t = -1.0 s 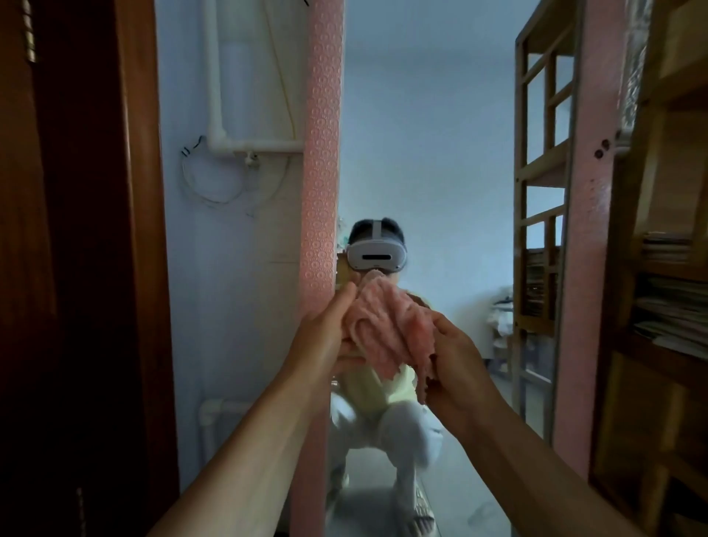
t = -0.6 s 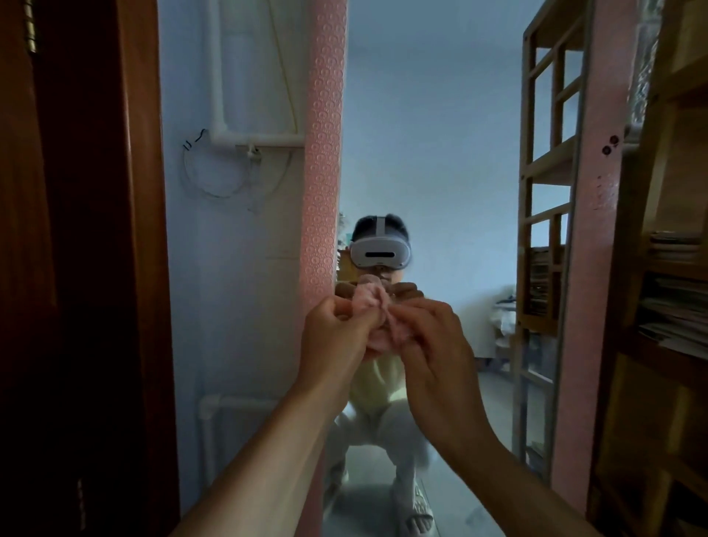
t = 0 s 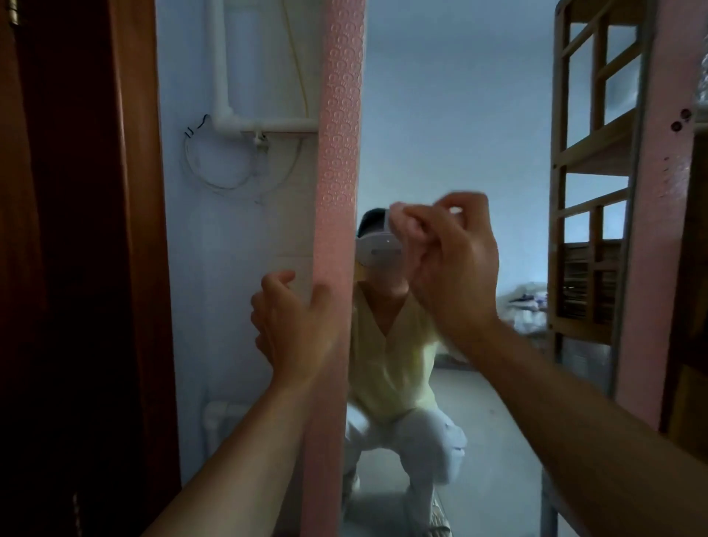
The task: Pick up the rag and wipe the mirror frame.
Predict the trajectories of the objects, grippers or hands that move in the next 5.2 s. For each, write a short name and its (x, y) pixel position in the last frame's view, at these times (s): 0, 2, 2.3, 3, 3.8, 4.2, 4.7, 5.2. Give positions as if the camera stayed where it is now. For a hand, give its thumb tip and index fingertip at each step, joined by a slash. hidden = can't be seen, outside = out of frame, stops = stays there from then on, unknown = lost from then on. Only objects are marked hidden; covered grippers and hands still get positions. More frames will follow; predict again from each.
pink striped rag: (407, 235) hidden (487, 323) (363, 295) (355, 415) (544, 410) (572, 416) (574, 425)
left hand: (319, 281)/(293, 272) (305, 316)/(313, 347) (298, 349)/(310, 373) (299, 350)/(331, 381) (309, 380)/(329, 400) (305, 380)/(324, 417) (313, 381)/(324, 417) (328, 395)/(321, 434)

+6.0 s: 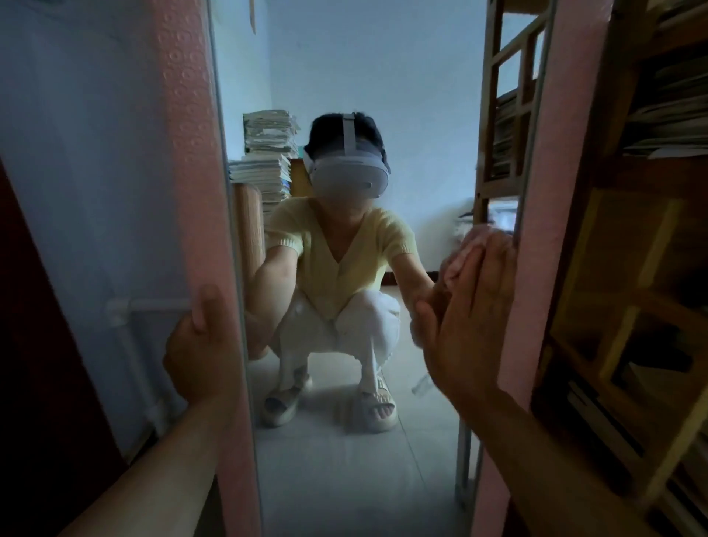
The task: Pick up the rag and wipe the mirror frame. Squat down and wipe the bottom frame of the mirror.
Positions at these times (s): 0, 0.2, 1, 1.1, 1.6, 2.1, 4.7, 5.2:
pink striped rag: (465, 257) (417, 308) (250, 310) (259, 386) (274, 411) (352, 403) (429, 461) (413, 465)
left hand: (208, 289)/(222, 329) (207, 315)/(228, 339) (212, 334)/(224, 364) (215, 340)/(225, 362) (220, 359)/(230, 382) (213, 362)/(220, 380) (222, 394)/(202, 401) (404, 417)/(398, 438)
right hand: (422, 287)/(480, 248) (379, 341)/(423, 296) (262, 346)/(254, 315) (268, 420)/(255, 390) (293, 436)/(273, 411) (374, 428)/(349, 408) (442, 451)/(432, 425) (412, 420)/(405, 433)

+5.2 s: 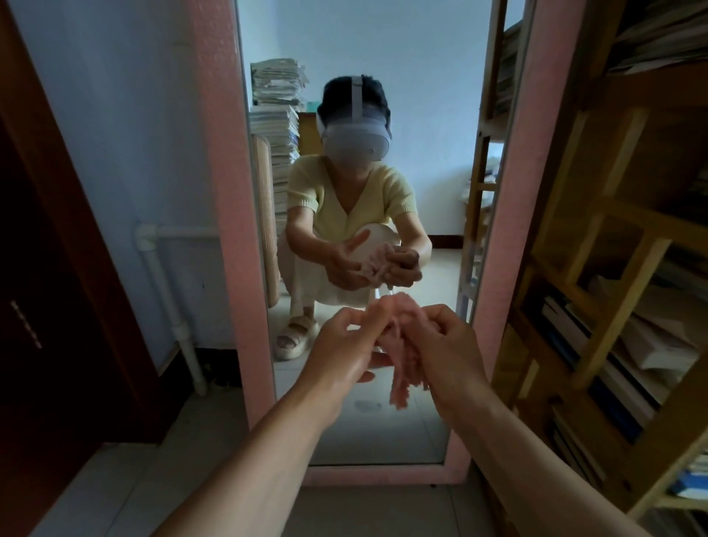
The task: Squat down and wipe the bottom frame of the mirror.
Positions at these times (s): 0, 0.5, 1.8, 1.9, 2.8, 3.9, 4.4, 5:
pink striped rag: (400, 338) (370, 335) (391, 340) (392, 348) (398, 319) (423, 274) (401, 274) (381, 274)
left hand: (394, 294)/(390, 323) (337, 306)/(352, 314) (346, 321)/(329, 287) (355, 324)/(355, 295) (355, 286)/(365, 298) (433, 248)/(433, 251) (343, 220)/(328, 196) (269, 227)/(226, 206)
right hand: (401, 305)/(396, 317) (406, 322)/(397, 312) (432, 288)/(421, 281) (425, 289)/(414, 272) (426, 299)/(415, 312) (420, 282)/(421, 245) unknown

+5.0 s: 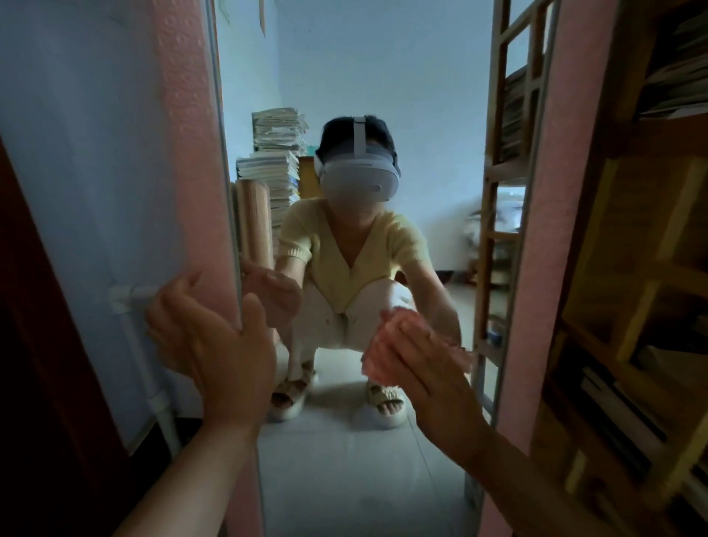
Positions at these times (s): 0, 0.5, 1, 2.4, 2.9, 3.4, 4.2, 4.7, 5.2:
pink striped rag: (386, 349) (342, 394) (246, 285) (445, 237) (386, 231) (327, 464) (402, 345) (364, 311) (356, 306)
left hand: (250, 301)/(199, 276) (225, 285)/(204, 289) (192, 306)/(230, 323) (205, 335)/(220, 359) (203, 337)/(215, 357) (211, 341)/(227, 363) (392, 336)/(400, 336) (229, 306)/(202, 318) (230, 315)/(212, 330)
right hand: (409, 348)/(378, 328) (355, 411)/(330, 387) (256, 295)/(246, 264) (450, 268)/(473, 212) (391, 251)/(380, 213) (331, 459)/(334, 468) (397, 368)/(403, 322) (351, 301)/(345, 307) (345, 309)/(336, 298)

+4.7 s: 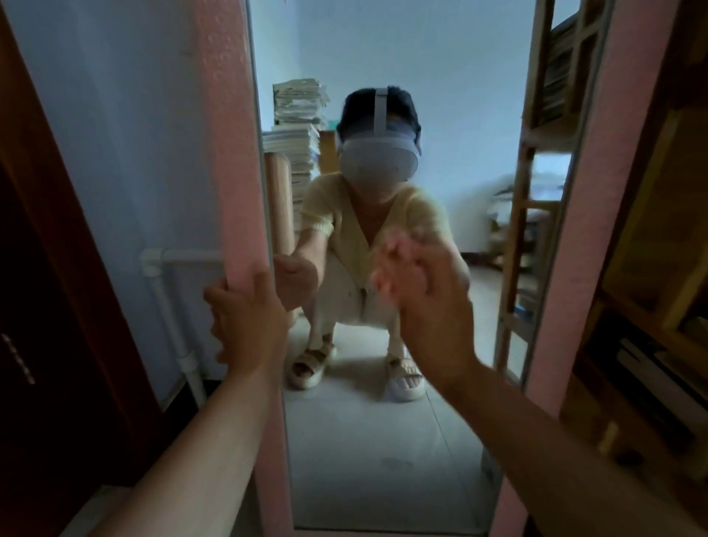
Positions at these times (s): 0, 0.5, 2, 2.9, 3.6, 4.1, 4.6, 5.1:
pink striped rag: (396, 269) (385, 268) (507, 325) (372, 354) (301, 486) (318, 466) (391, 426) (415, 450)
left hand: (259, 263)/(232, 277) (260, 272)/(242, 289) (254, 333)/(250, 355) (263, 374)/(262, 396) (266, 408)/(267, 431) (260, 410)/(263, 431) stops
right hand: (383, 259)/(376, 266) (375, 269)/(365, 260) (520, 338)/(516, 309) (369, 364)/(364, 347) (298, 497)/(299, 493) (310, 466)/(310, 460) (389, 412)/(384, 411) (408, 439)/(405, 446)

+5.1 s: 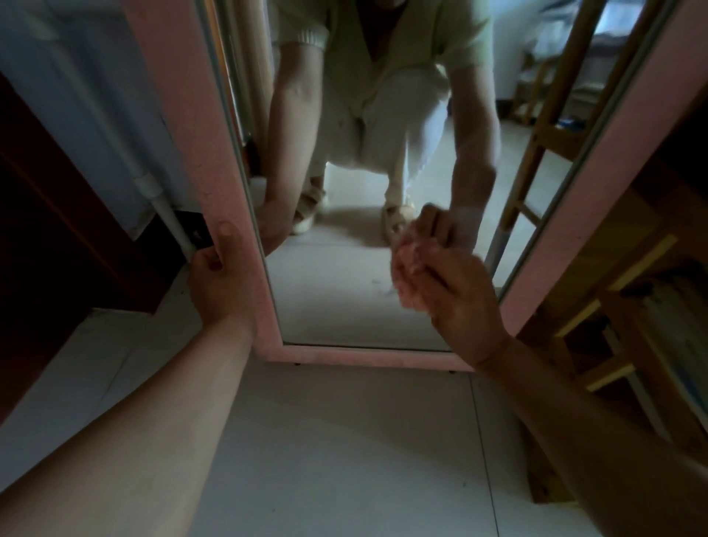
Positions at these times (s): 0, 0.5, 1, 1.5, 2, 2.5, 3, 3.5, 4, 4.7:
pink striped rag: (412, 271) (417, 290) (456, 291) (462, 290) (444, 276) (418, 303) (397, 255) (368, 268) (355, 323) (275, 248)
left hand: (220, 223)/(233, 249) (221, 223)/(235, 251) (212, 225)/(223, 252) (242, 240)/(215, 248) (402, 247)/(400, 266) (413, 301)/(407, 272) (254, 240)/(202, 224) (251, 243)/(213, 222) (254, 271)/(242, 263) (256, 304)/(252, 297)
right hand: (405, 258)/(400, 268) (414, 277)/(408, 285) (461, 284)/(450, 284) (461, 286)/(451, 279) (420, 280)/(451, 252) (413, 290)/(423, 276) (396, 257)/(385, 244) (373, 270)/(364, 253) (356, 323)/(350, 316) (279, 248)/(275, 244)

